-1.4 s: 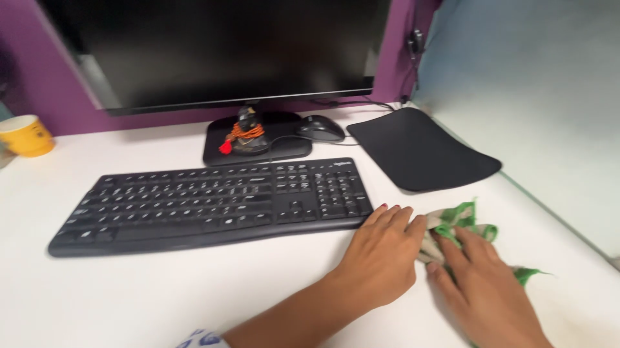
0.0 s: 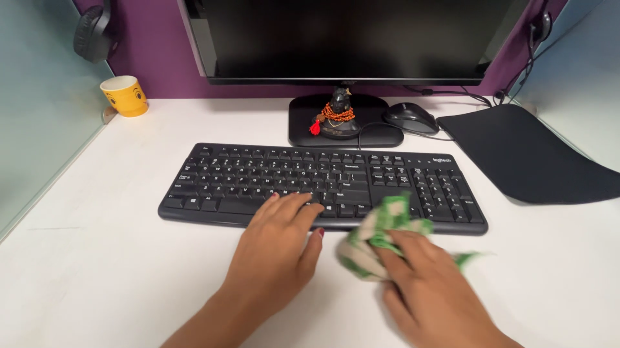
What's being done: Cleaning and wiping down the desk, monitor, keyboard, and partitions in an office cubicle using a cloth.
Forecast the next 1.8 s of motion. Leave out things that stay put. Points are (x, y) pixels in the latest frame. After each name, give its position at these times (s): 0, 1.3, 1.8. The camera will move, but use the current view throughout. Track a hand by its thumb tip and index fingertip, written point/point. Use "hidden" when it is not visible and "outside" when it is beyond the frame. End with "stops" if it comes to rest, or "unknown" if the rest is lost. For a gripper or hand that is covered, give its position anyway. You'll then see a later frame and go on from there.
green and beige striped cloth: (389, 242) (350, 251) (355, 265)
left hand: (316, 231)/(314, 207) (309, 233)/(306, 208) (322, 198)/(290, 153)
right hand: (383, 294)/(374, 249) (354, 293)/(339, 260) (349, 200)/(369, 149)

